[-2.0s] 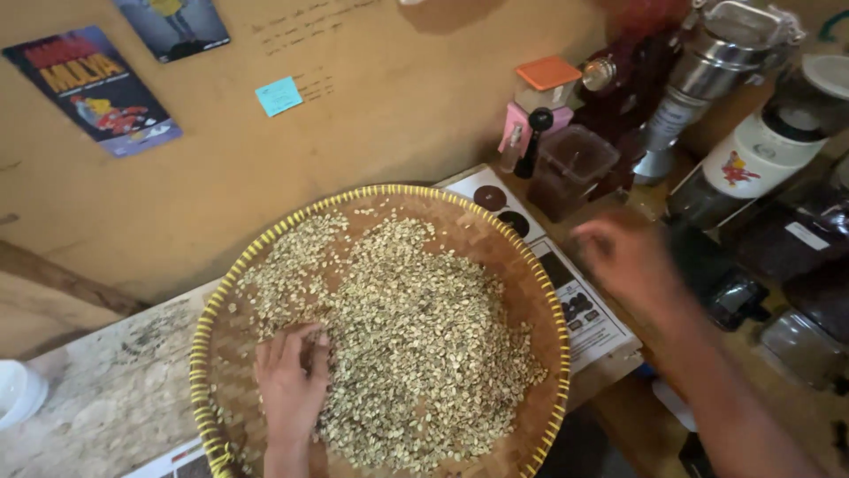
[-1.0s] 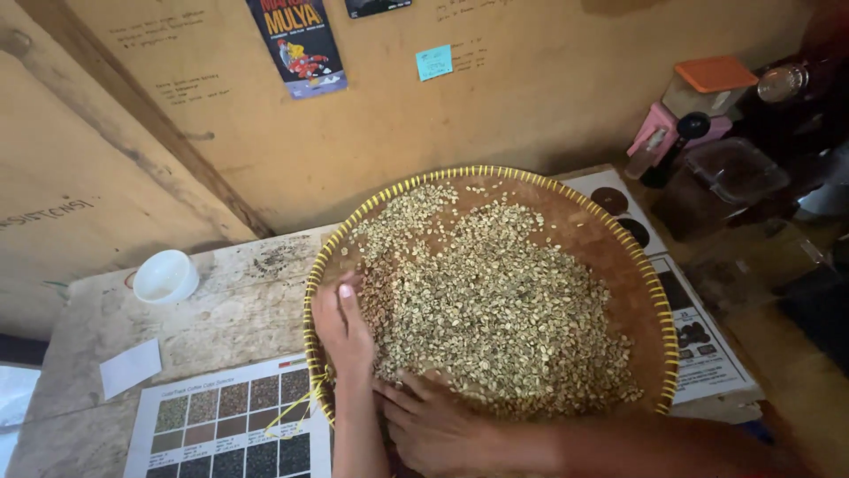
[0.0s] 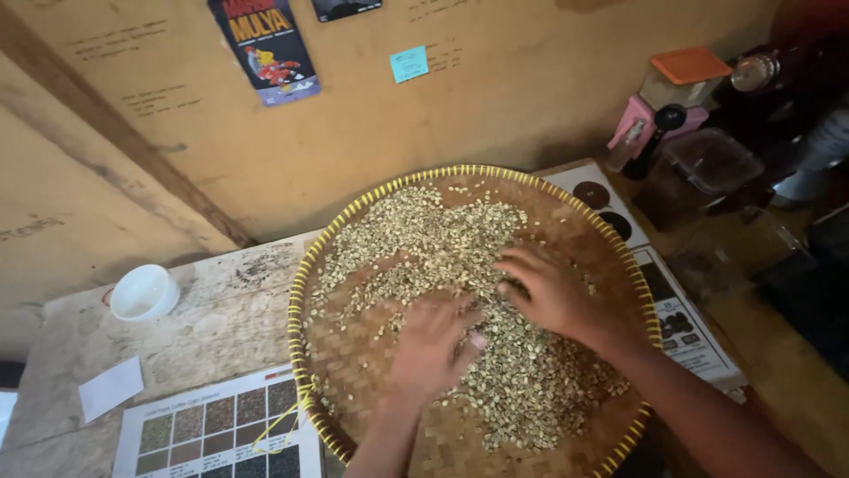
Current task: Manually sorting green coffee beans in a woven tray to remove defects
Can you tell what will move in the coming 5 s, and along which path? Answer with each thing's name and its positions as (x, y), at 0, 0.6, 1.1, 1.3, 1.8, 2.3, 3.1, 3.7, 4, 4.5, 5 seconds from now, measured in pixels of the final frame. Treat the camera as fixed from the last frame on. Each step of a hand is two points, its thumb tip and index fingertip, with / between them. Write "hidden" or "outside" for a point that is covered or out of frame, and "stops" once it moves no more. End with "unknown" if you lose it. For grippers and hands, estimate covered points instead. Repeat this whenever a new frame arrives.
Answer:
left hand: (484, 334)/(483, 308) (419, 304)/(418, 286) (416, 301)/(415, 285) (423, 304)/(420, 289) stops
right hand: (500, 287)/(493, 266) (498, 303)/(486, 284) (473, 316)/(462, 300) (482, 305)/(469, 294) (454, 350)/(462, 347) (454, 343)/(461, 345) (446, 342)/(450, 348) (522, 324)/(520, 327) (546, 329)/(547, 330) (656, 264)/(653, 265) (692, 263)/(688, 259)

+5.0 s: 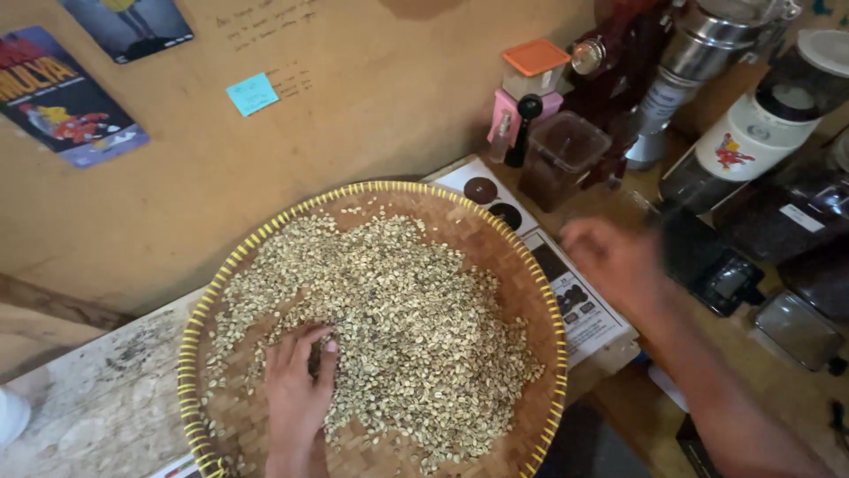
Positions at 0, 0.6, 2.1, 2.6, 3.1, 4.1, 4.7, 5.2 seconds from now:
pile of green coffee beans: (395, 325) (365, 323) (374, 311) (375, 310) (378, 304) stops
left hand: (333, 344)/(330, 330) (307, 345)/(304, 333) (238, 365)/(249, 342) (184, 385)/(190, 360) (255, 361)/(257, 341) (411, 368)/(409, 325) (375, 350)/(372, 320) (388, 350)/(385, 317)
right hand: (574, 246)/(570, 244) (399, 357)/(366, 347) outside/(314, 460) (328, 477)/(312, 469) (277, 388)/(266, 340) (439, 419)/(440, 422) (453, 450)/(455, 450) (436, 414)/(418, 386)

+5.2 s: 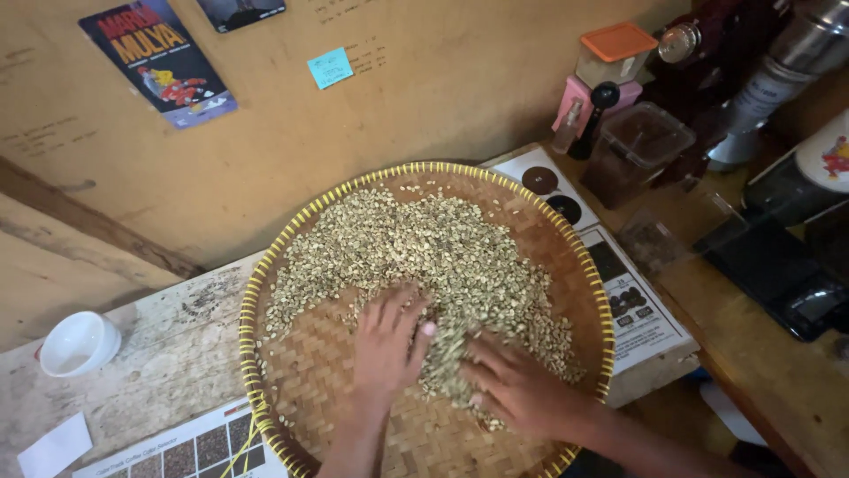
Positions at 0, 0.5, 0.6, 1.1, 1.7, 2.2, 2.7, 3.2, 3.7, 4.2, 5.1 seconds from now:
pile of green coffee beans: (431, 281) (431, 293) (430, 290) (427, 294) (427, 291) (427, 290) (429, 296) (429, 296) (429, 296) (421, 302) (418, 301)
left hand: (432, 325)/(431, 294) (408, 322)/(411, 305) (395, 318)/(400, 302) (387, 307)/(386, 293) (382, 306)/(382, 290) (381, 306)/(382, 289) (378, 307)/(380, 291) (384, 309)/(387, 292) (385, 311)/(384, 297) (363, 305)/(354, 283) (364, 301)/(349, 277)
right hand: (473, 393)/(458, 364) (472, 330)/(463, 293) (471, 345)/(454, 322) (456, 341)/(449, 345) (437, 372)/(431, 375) (432, 375)/(427, 378) (432, 371)/(431, 375) (520, 327)/(518, 329) (690, 217)/(681, 209) (461, 317)/(457, 284) (440, 321)/(428, 312)

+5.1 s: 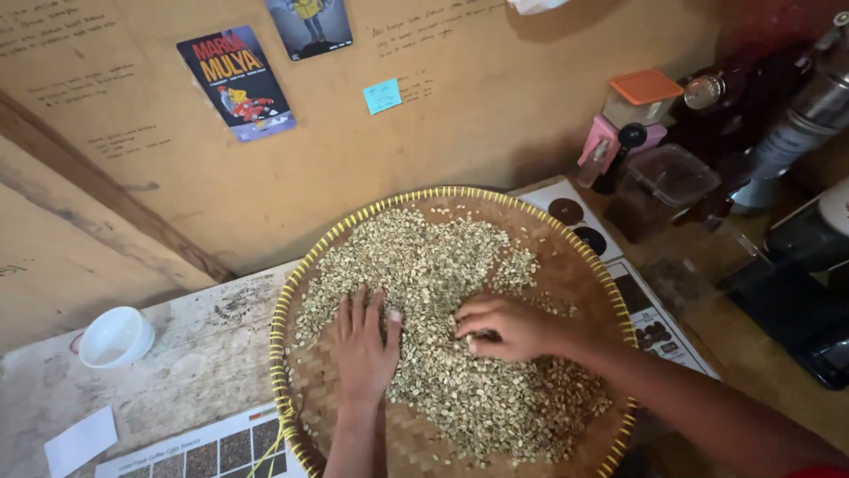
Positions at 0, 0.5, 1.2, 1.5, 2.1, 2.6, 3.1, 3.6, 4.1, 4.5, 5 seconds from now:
left hand: (397, 315)/(382, 291) (383, 316)/(385, 303) (308, 315)/(310, 299) (316, 315)/(318, 301) (285, 327)/(295, 309) (318, 320)/(326, 303) (447, 336)/(451, 308) (411, 341)/(419, 325) (478, 367)/(475, 338) (427, 339)/(434, 323) (426, 336)/(427, 322)
right hand: (468, 341)/(456, 331) (411, 315)/(407, 296) (368, 467)/(356, 428) (362, 364)/(357, 330) (357, 394)/(327, 366) (389, 289)/(384, 265) (476, 383)/(451, 356) (500, 349)/(489, 343) (491, 338)/(481, 326) (506, 403)/(498, 403) (499, 406)/(491, 393)

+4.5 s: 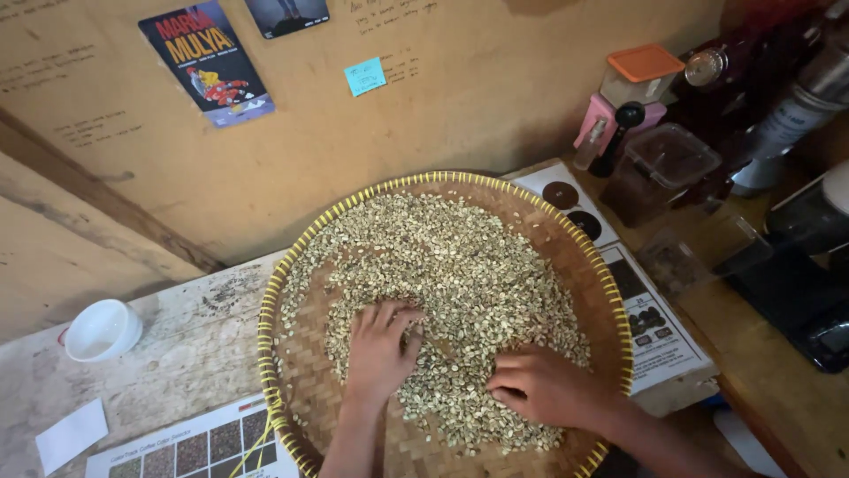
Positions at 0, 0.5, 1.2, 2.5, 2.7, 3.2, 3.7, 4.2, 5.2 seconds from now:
left hand: (417, 328)/(424, 311) (416, 325)/(416, 310) (413, 324)/(413, 309) (391, 316)/(391, 303) (387, 316)/(388, 303) (365, 309)/(362, 293) stops
right hand: (497, 390)/(489, 390) (490, 394)/(482, 381) (485, 388)/(490, 390) (576, 341)/(573, 314) (497, 461)/(454, 416) (452, 347)/(438, 338) (430, 357)/(437, 357) (426, 358)/(428, 360) (445, 326)/(441, 332)

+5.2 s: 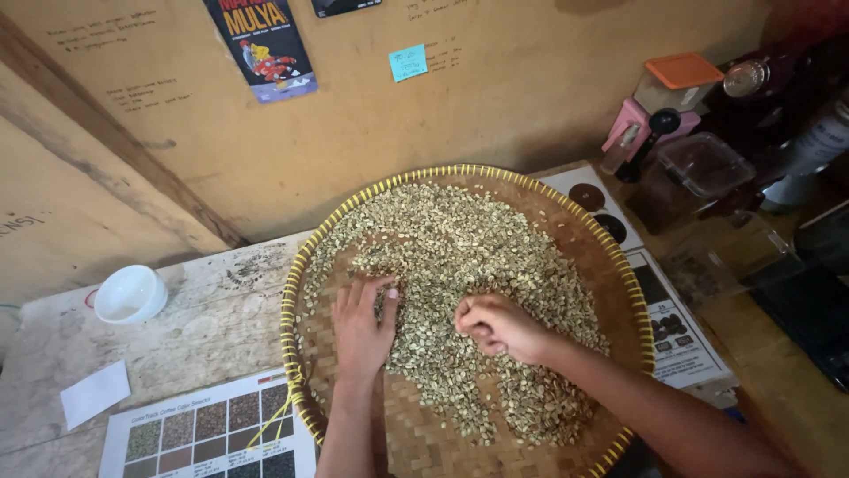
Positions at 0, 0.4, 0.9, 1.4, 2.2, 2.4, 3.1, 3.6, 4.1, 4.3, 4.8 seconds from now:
right hand: (468, 319)/(464, 325) (444, 285)/(438, 282) (438, 288)/(434, 290) (438, 275)/(433, 281) (442, 283)/(436, 285) (429, 270)/(422, 266) (414, 270)/(408, 267) (425, 271)/(416, 273) (471, 277)/(469, 289) (539, 282)/(550, 293) (736, 242)/(715, 235)

